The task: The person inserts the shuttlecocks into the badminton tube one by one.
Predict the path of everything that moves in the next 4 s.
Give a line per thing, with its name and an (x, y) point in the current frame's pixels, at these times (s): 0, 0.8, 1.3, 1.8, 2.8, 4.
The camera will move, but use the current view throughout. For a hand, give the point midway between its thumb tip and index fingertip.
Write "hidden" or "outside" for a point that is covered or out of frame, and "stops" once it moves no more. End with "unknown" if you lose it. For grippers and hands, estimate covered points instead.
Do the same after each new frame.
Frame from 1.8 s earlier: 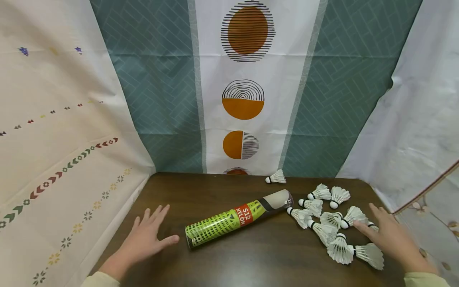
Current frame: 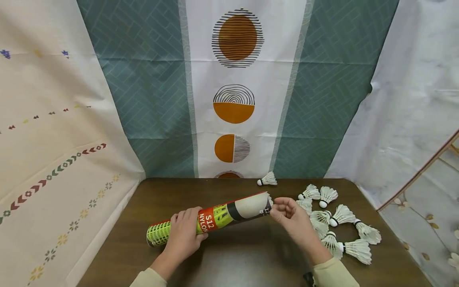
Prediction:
green badminton tube: (211, 219) (200, 228) (202, 229) (196, 230) (204, 229) (205, 230)
white feather shuttlecock: (268, 179) (268, 179) (266, 182) (277, 204) (272, 214) (269, 216)
left hand: (202, 224) (193, 232) (194, 233) (190, 235) (198, 234) (199, 235)
right hand: (269, 207) (274, 186) (267, 187) (282, 202) (277, 212) (272, 216)

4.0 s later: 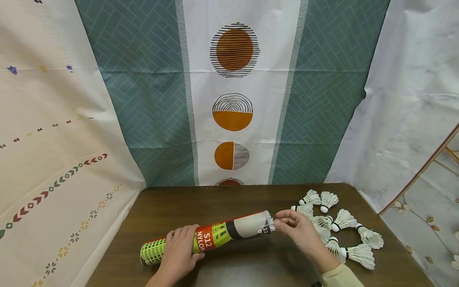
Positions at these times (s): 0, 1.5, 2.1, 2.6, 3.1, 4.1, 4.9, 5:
white feather shuttlecock: (321, 231) (321, 231) (321, 231) (321, 231) (321, 231) (312, 228) (288, 224) (288, 224)
right hand: (273, 221) (264, 225) (262, 228) (269, 228) (299, 221) (309, 228) (291, 221) (291, 221)

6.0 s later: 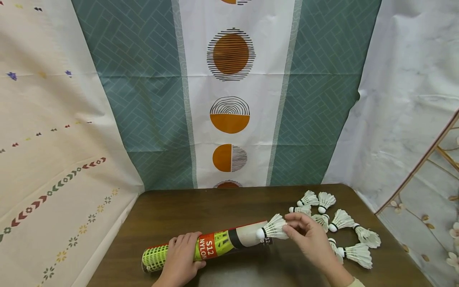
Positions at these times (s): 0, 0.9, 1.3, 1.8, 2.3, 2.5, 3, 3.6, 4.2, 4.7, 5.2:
white feather shuttlecock: (334, 250) (334, 250) (334, 250) (334, 250) (334, 250) (334, 250) (334, 250) (333, 248) (311, 236) (293, 234) (289, 240)
right hand: (282, 223) (273, 225) (269, 229) (266, 228) (266, 228) (278, 229) (319, 248) (327, 247) (317, 240) (300, 234) (295, 235)

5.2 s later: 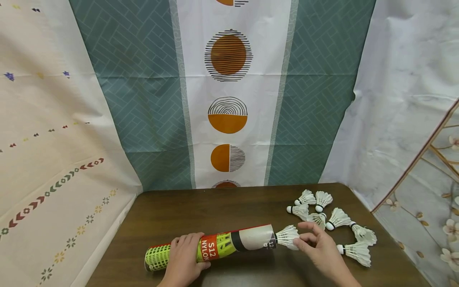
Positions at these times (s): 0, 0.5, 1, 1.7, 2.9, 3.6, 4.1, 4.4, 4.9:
white feather shuttlecock: (286, 237) (273, 235) hidden hidden hidden hidden hidden hidden hidden
white feather shuttlecock: (317, 220) (317, 220) (317, 220) (317, 220) (292, 231) (279, 237) hidden hidden hidden
right hand: (293, 234) (275, 233) (269, 233) (291, 231) (297, 230) (277, 236) (275, 234) stops

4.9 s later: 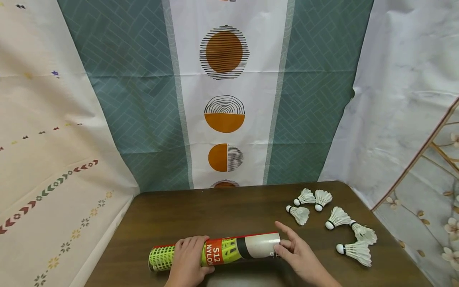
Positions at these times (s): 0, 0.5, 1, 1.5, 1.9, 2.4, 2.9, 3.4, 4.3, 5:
white feather shuttlecock: (298, 214) (298, 214) (295, 215) (278, 232) (278, 236) hidden hidden hidden hidden hidden
right hand: (273, 234) (294, 219) (292, 219) (283, 233) (279, 239) (275, 235) (272, 235) (284, 227) (323, 214) (324, 214)

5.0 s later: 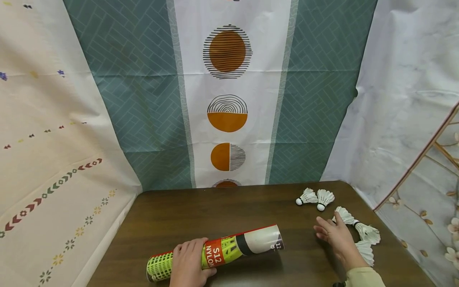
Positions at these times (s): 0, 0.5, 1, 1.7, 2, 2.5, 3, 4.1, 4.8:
white feather shuttlecock: (307, 197) (307, 197) (307, 197) (305, 195) (296, 194) (292, 213) (290, 238) hidden hidden
right hand: (327, 214) (323, 208) (317, 206) (304, 193) (298, 198) (298, 218) (293, 236) (278, 229) (290, 225)

